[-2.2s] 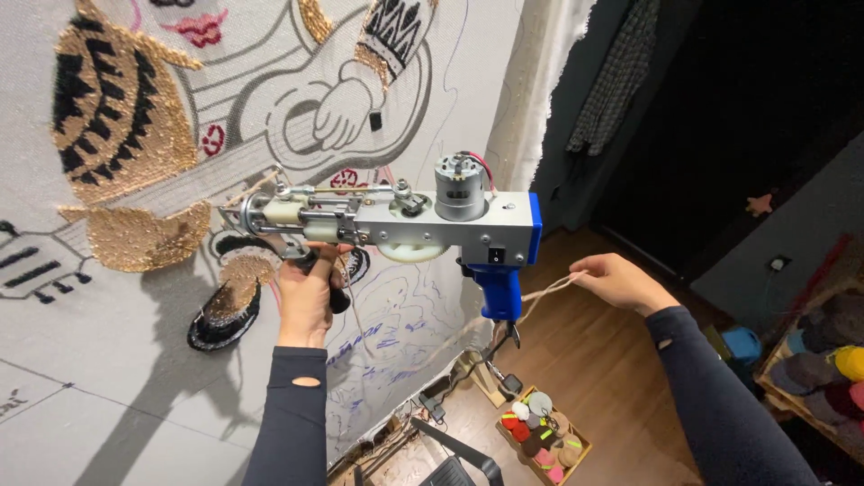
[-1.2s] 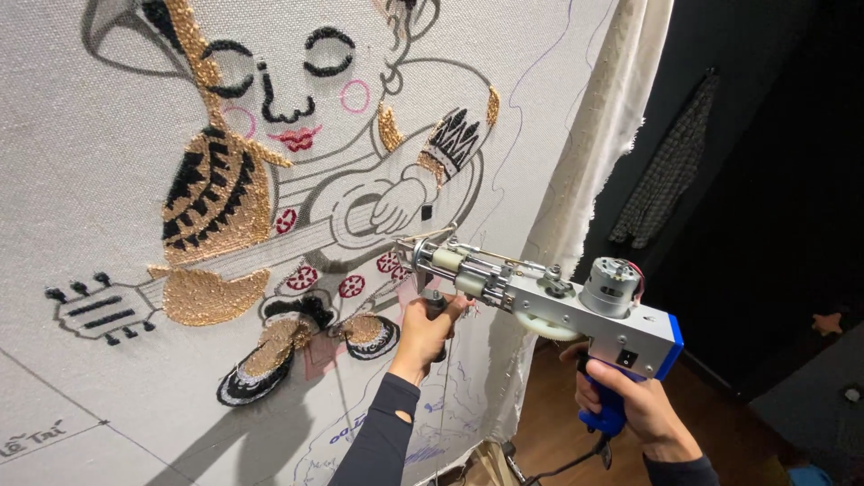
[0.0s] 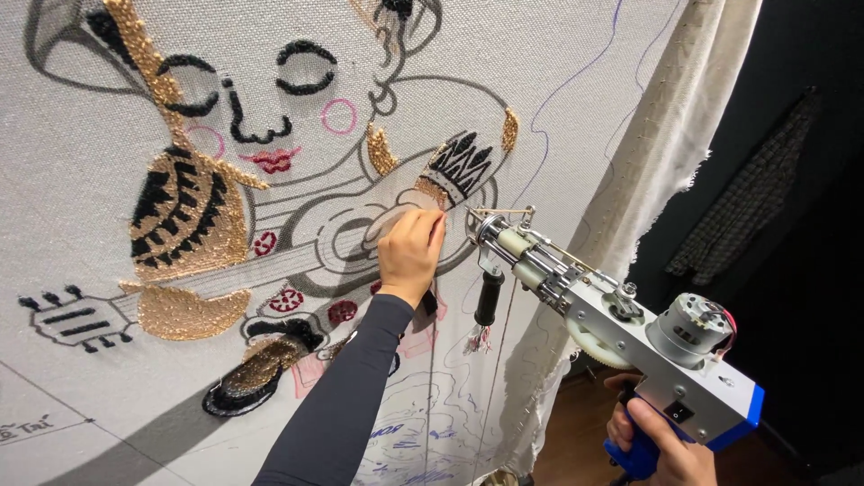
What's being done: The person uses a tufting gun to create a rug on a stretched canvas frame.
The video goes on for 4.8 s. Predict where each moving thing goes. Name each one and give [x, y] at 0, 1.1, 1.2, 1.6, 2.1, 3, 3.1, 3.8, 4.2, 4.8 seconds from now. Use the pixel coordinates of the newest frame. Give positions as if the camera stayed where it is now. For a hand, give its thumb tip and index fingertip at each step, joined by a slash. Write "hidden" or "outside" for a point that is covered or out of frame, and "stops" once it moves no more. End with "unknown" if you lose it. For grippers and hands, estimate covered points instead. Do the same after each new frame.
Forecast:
silver and blue tufting gun threaded with yarn: [614, 331] [597, 342] [596, 340] [593, 338] [592, 337] [550, 319] [546, 318] [546, 310] [547, 307] [600, 325]
left hand: [443, 220]/[438, 215] [506, 308]/[497, 294] [506, 307]/[500, 295] [505, 307]/[499, 299] [504, 306]/[498, 300] [481, 279]/[477, 270] [482, 277]/[477, 271] [485, 266]/[472, 271] [484, 263]/[479, 261] [501, 283]/[503, 281]
right hand: [631, 403]/[614, 384] [604, 413]/[592, 395] [604, 413]/[593, 394] [601, 410]/[591, 394] [599, 408]/[590, 392] [538, 380]/[537, 379] [532, 377]/[535, 383] [531, 369]/[535, 374] [529, 367]/[532, 373] [613, 401]/[589, 382]

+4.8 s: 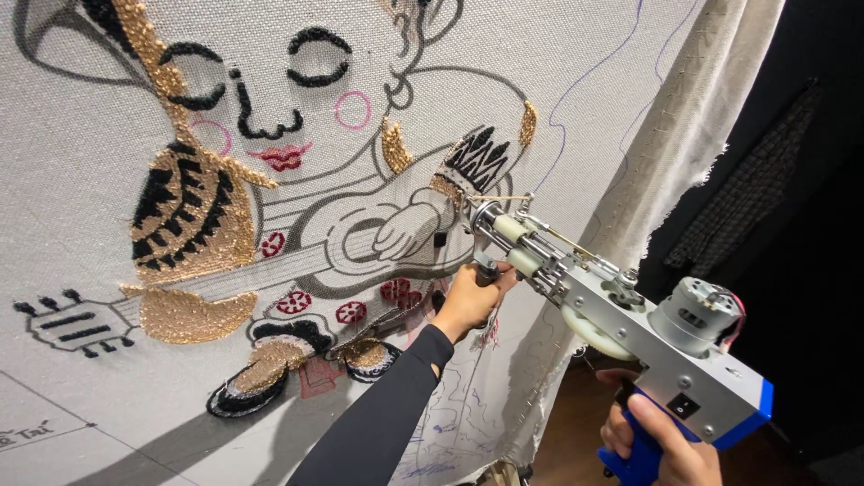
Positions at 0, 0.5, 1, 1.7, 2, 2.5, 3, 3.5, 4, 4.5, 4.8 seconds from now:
silver and blue tufting gun threaded with yarn: [618, 319] [636, 333] [614, 325] [611, 325] [591, 316] [572, 306] [571, 297] [607, 313] [638, 326] [616, 328] [606, 326]
left hand: [513, 275]/[515, 273] [529, 291]/[528, 284] [517, 292]/[516, 286] [516, 293]/[511, 290] [508, 287]/[501, 281] [495, 269]/[490, 261] [497, 254]/[496, 249] [513, 271]/[493, 257] [531, 284]/[526, 276] [523, 297]/[510, 283] [518, 295]/[505, 282]
right hand: [634, 397]/[608, 377] [657, 415]/[625, 392] [637, 401]/[606, 386] [631, 397]/[602, 383] [608, 388]/[586, 376] [571, 371]/[563, 374] [568, 359]/[563, 364] [619, 384]/[606, 369] [661, 409]/[622, 386] [635, 402]/[604, 386] [626, 398]/[598, 382]

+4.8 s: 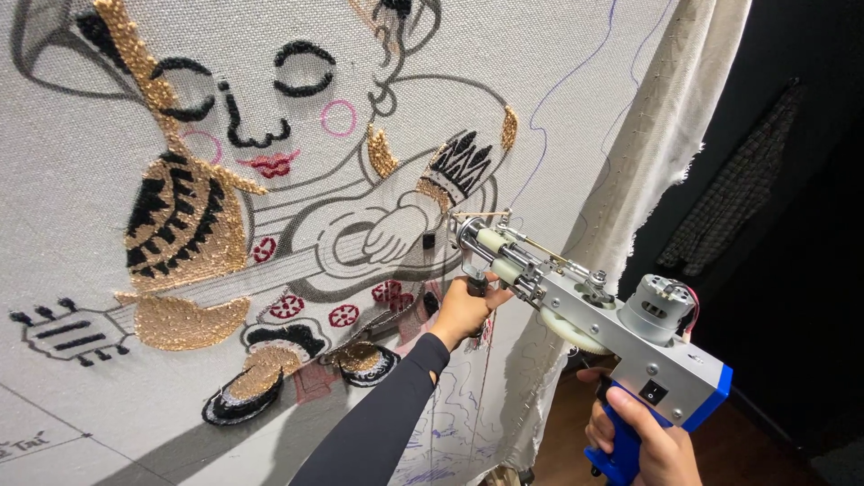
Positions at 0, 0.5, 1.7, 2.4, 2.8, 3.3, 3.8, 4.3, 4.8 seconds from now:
silver and blue tufting gun threaded with yarn: [594, 321] [556, 305] [604, 317] [615, 325] [604, 320] [584, 309] [565, 298] [566, 292] [628, 310]
left hand: [510, 294]/[497, 282] [488, 273]/[481, 261] [509, 282]/[491, 265] [521, 287]/[520, 282] [511, 287]/[507, 279] [501, 278]/[497, 269] [491, 263]/[492, 255] [490, 253]/[492, 248] [517, 281]/[521, 281]
right hand: [613, 390]/[587, 377] [559, 370]/[551, 360] [612, 394]/[593, 372] [635, 400]/[607, 379] [622, 391]/[596, 377] [599, 375]/[577, 360] [568, 358]/[561, 359] [569, 354]/[561, 354] [649, 386]/[617, 364]

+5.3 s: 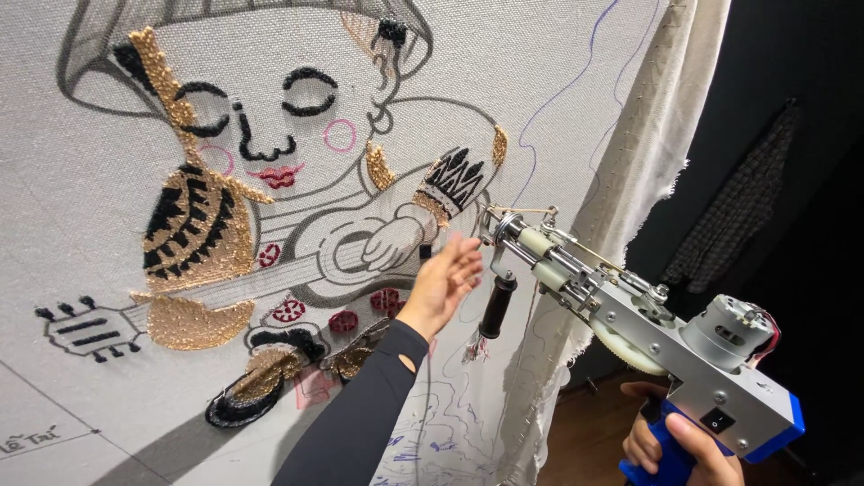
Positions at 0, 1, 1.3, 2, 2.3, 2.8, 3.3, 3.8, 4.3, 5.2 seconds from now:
silver and blue tufting gun threaded with yarn: [645, 333] [646, 331] [649, 331] [607, 331] [605, 333] [605, 331] [608, 330] [594, 323] [553, 309] [553, 304]
left hand: [476, 252]/[489, 257] [442, 218]/[448, 224] [454, 240]/[457, 243] [516, 305]/[507, 299] [515, 306]/[508, 316] [517, 309]/[511, 315] [521, 307]/[515, 299] [516, 300]/[506, 288] [486, 281]/[482, 272] [482, 273]/[478, 263]
right hand: [676, 419]/[632, 390] [676, 415]/[633, 390] [679, 414]/[637, 390] [632, 406]/[602, 388] [628, 404]/[603, 390] [630, 404]/[605, 389] [630, 403]/[605, 389] [617, 393]/[605, 368] [560, 373]/[554, 363] [555, 368]/[552, 368]

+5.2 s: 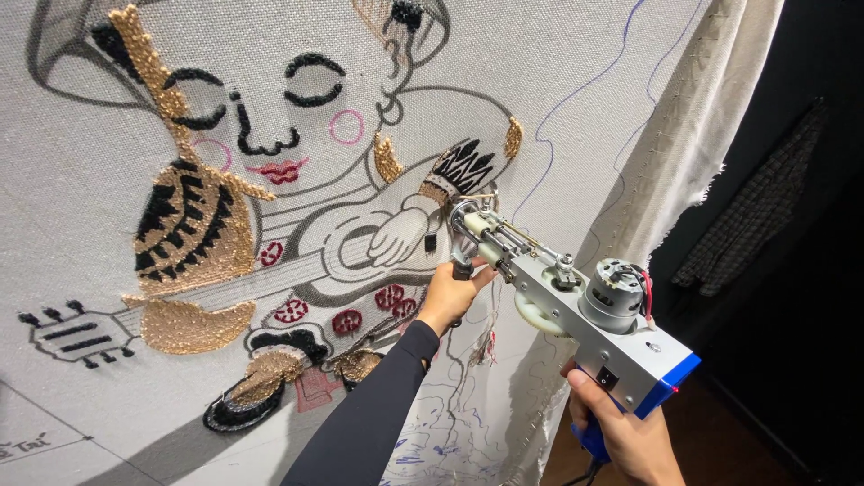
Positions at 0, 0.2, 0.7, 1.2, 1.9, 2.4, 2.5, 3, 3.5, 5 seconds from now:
silver and blue tufting gun threaded with yarn: [567, 306] [567, 306] [601, 318] [657, 338] [658, 336] [635, 337] [630, 337] [628, 335] [643, 338] [411, 390]
left hand: [493, 272]/[488, 261] [495, 272]/[490, 262] [510, 290]/[510, 279] [537, 303]/[540, 301] [470, 248]/[481, 250] [532, 315]/[524, 288] [536, 316]/[524, 294] [535, 310]/[526, 302] [539, 310]/[533, 302] [328, 411]/[328, 420]
right hand: [572, 374]/[567, 373] [573, 375]/[570, 373] [614, 395]/[604, 371] [693, 428]/[652, 392] [695, 424]/[660, 390] [671, 423]/[634, 388] [664, 422]/[632, 388] [657, 415]/[631, 386] [678, 424]/[645, 394] [469, 233]/[470, 237]

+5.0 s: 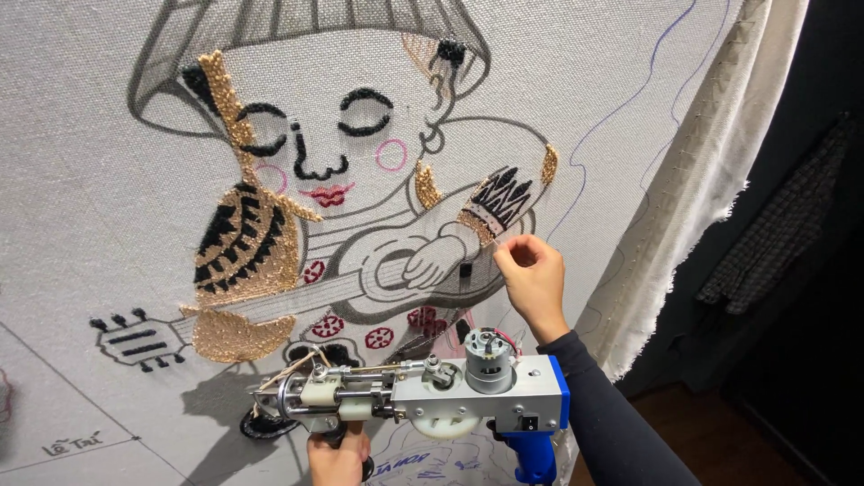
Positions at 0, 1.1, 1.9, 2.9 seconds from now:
silver and blue tufting gun threaded with yarn: [439, 400] [439, 407] [437, 411] [438, 419]
left hand: [359, 416]/[358, 425] [359, 420]/[352, 416] stops
right hand: [500, 246]/[501, 251] [491, 250]/[495, 234] [495, 243]/[498, 233] [491, 245]/[493, 240]

